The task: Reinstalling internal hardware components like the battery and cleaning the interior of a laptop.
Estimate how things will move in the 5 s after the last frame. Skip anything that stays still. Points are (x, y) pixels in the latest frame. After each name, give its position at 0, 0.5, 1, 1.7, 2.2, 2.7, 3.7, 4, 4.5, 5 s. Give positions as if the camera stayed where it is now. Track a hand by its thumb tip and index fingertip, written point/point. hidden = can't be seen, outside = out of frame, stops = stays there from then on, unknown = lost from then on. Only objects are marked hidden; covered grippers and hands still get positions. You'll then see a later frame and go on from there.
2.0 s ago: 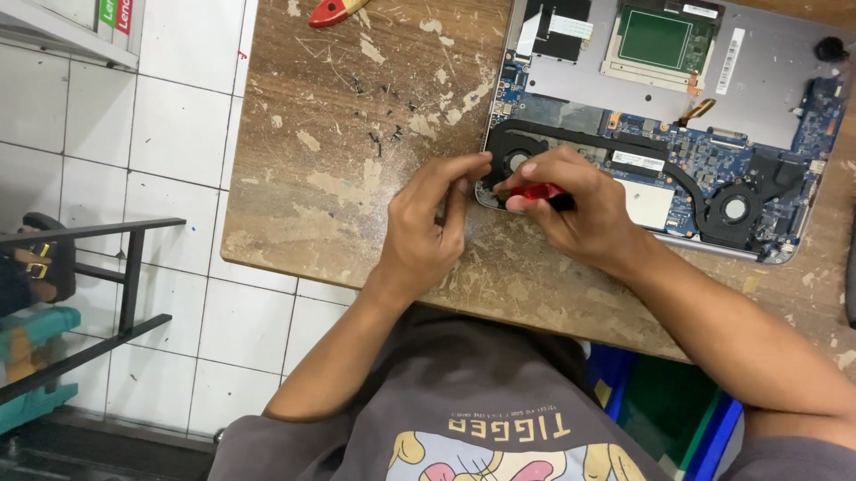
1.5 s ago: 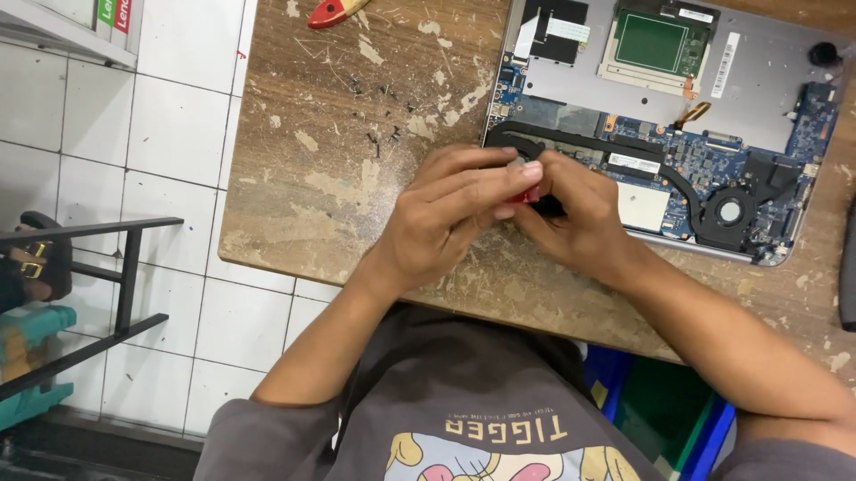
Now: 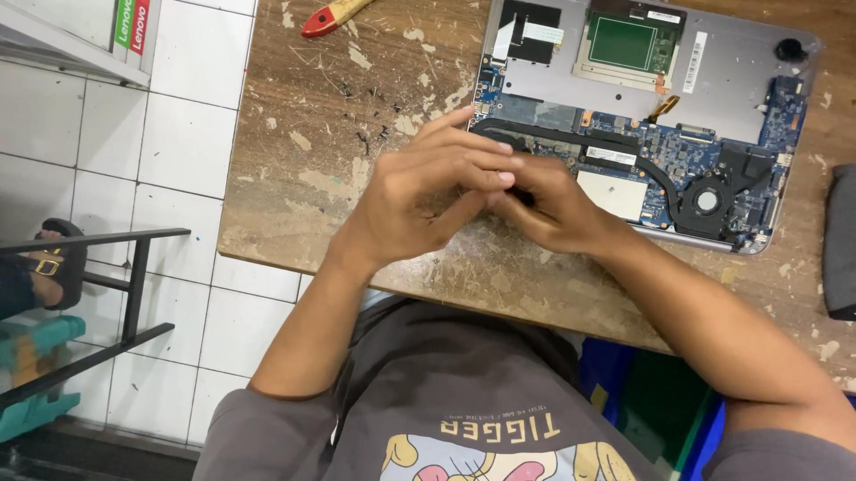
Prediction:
left hand: (499, 194)/(505, 190) (503, 195)/(496, 190) (522, 186)/(498, 176) (519, 184)/(488, 177) (520, 190)/(518, 181) (518, 182)/(507, 176) (507, 172)/(515, 168) (523, 211)/(505, 182) (524, 207)/(520, 177) (508, 211)/(488, 166)
right hand: (486, 194)/(471, 181) (482, 200)/(468, 182) (488, 184)/(480, 171) (496, 183)/(475, 167) (491, 181)/(487, 172) (492, 173)/(492, 174) (485, 173)/(519, 183) (476, 191)/(482, 186) (476, 185)/(488, 181) (479, 181)/(474, 161)

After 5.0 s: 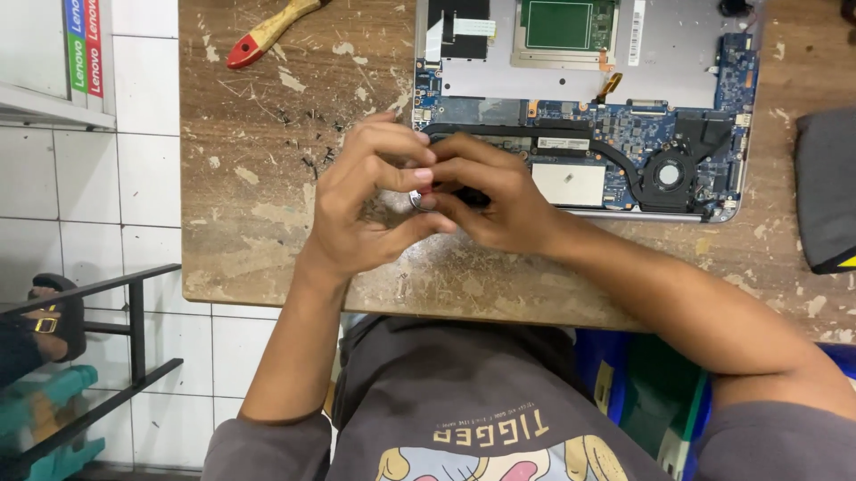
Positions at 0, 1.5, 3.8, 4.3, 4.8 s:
red screwdriver: (431, 195) (430, 195) hidden hidden (325, 167)
left hand: (452, 228)/(424, 187) (452, 202)/(442, 186) unknown
right hand: (424, 198)/(415, 178) (422, 212)/(413, 172) outside outside outside

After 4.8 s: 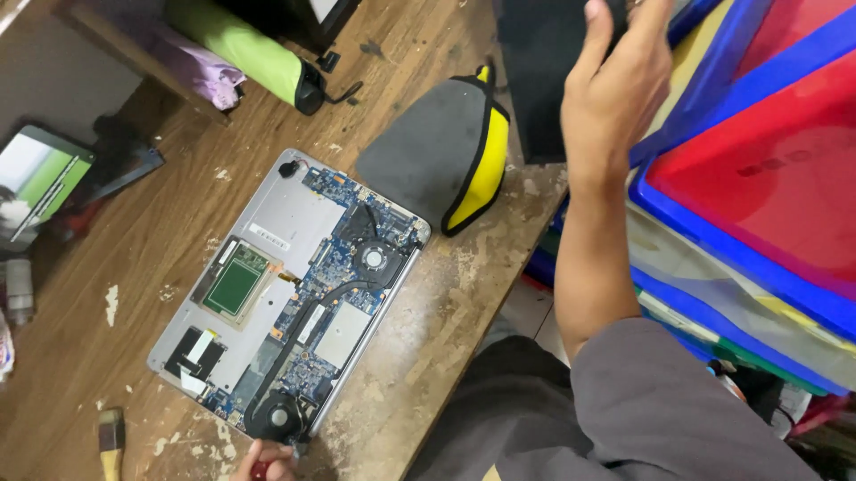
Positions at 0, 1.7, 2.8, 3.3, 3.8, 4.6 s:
red screwdriver: (261, 469) (306, 446) (311, 444) (314, 450) (314, 445) (309, 443)
black laptop battery: (551, 67) (331, 381) (330, 381) (332, 384) (332, 380) (321, 378)
grey and yellow cloth: (436, 155) (500, 66) (481, 77) stops
green folded umbrella: (246, 51) (246, 51) (246, 51) (246, 51) (246, 51) (264, 92)
left hand: (261, 442)/(285, 447) (321, 418)/(295, 402) (327, 416)/(292, 405) (329, 419)/(293, 413) (328, 415)/(309, 409) (324, 411)/(297, 404)
right hand: (602, 3)/outside (459, 52)/(477, 4) outside unknown

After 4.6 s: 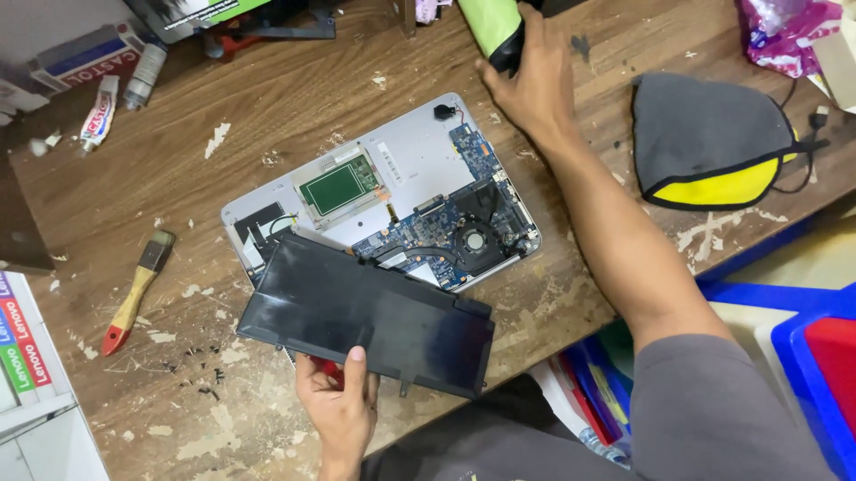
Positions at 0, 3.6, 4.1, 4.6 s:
red screwdriver: (328, 366) (294, 379) stops
black laptop battery: (366, 315) (329, 321) stops
green folded umbrella: (494, 29) (466, 10) stops
left hand: (356, 347)/(333, 325) (318, 357)/(288, 339) stops

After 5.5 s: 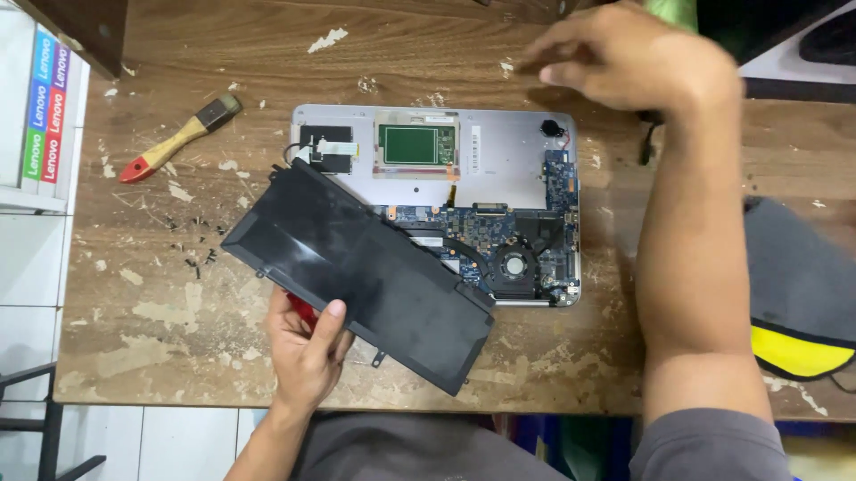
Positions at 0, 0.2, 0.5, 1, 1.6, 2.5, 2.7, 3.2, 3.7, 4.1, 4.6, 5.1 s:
red screwdriver: (302, 310) (304, 311) (309, 312) (309, 308) (302, 309) (276, 348) (267, 346) (197, 358) (147, 351) (36, 380) (20, 389) (33, 389)
opened silver laptop: (435, 204) (435, 204) (435, 204) (435, 204) (435, 204) (446, 199) (452, 209) (465, 192) (441, 216) (441, 220) (456, 221) (432, 215)
black laptop battery: (358, 277) (362, 277) (364, 277) (365, 279) (350, 265) (336, 305) (332, 311) (262, 312) (213, 301) (119, 323) (103, 337) (107, 332)
black plastic speaker bar: hidden outside (424, 2) (477, 20) (480, 27) (480, 27) (480, 27) hidden hidden hidden hidden hidden
left hand: (338, 302)/(314, 264) (341, 303)/(319, 266) (345, 301)/(329, 267) (346, 299)/(334, 270) (344, 294)/(322, 263) (317, 337)/(304, 314) (307, 338)/(290, 315) (241, 348)/(219, 324) (193, 340)/(165, 305) (88, 373)/(58, 332) (73, 383)/(40, 343) (84, 381)/(45, 346)
right hand: (548, 73)/(530, 51) (466, 68)/outside (454, 62)/outside (516, 30)/(512, 18) (407, 338)/(389, 196) (464, 145)/(477, 107) (485, 135)/(502, 125) (546, 162)/(563, 165) (485, 297)/(491, 273) (497, 344)/(496, 290) (499, 347)/(507, 255) (415, 330)/(461, 264)

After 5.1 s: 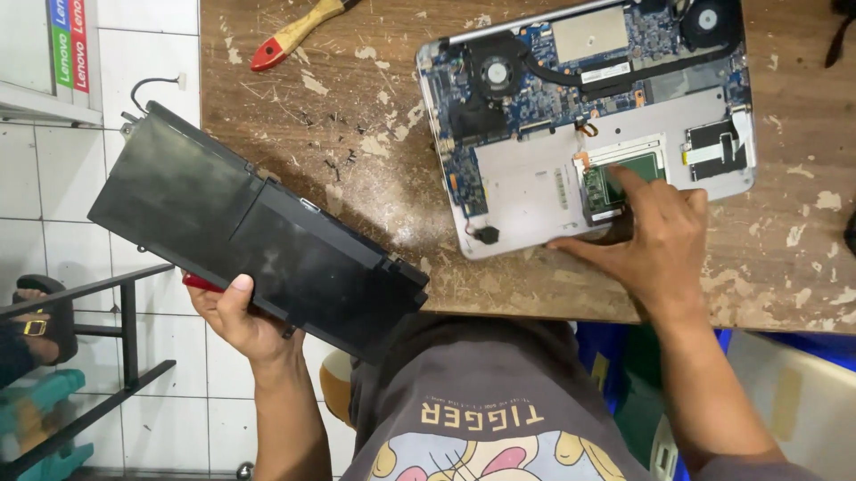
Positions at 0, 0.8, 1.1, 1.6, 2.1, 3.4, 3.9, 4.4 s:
red screwdriver: (202, 283) (364, 266) (459, 249) (462, 248) (397, 206) (403, 268) (392, 250) (402, 222)
opened silver laptop: (588, 118) (605, 102) stops
black laptop battery: (257, 232) (423, 213) (506, 182) (547, 189) (571, 186) (531, 271) (506, 261) (521, 203)
left hand: (245, 279)/(203, 243) (406, 259)/(369, 225) (505, 237)/(475, 197) (499, 240)/(483, 238) (442, 197)/(423, 162) (407, 239)/(447, 252) (409, 239)/(438, 226) (412, 222)/(425, 178)
right hand: (551, 242)/(615, 173) (601, 264)/(628, 203) (552, 319)/(611, 194) (604, 261)/(661, 158) (616, 248)/(687, 156) (575, 347)/(564, 223) (552, 323)/(551, 222) (556, 261)/(559, 170)

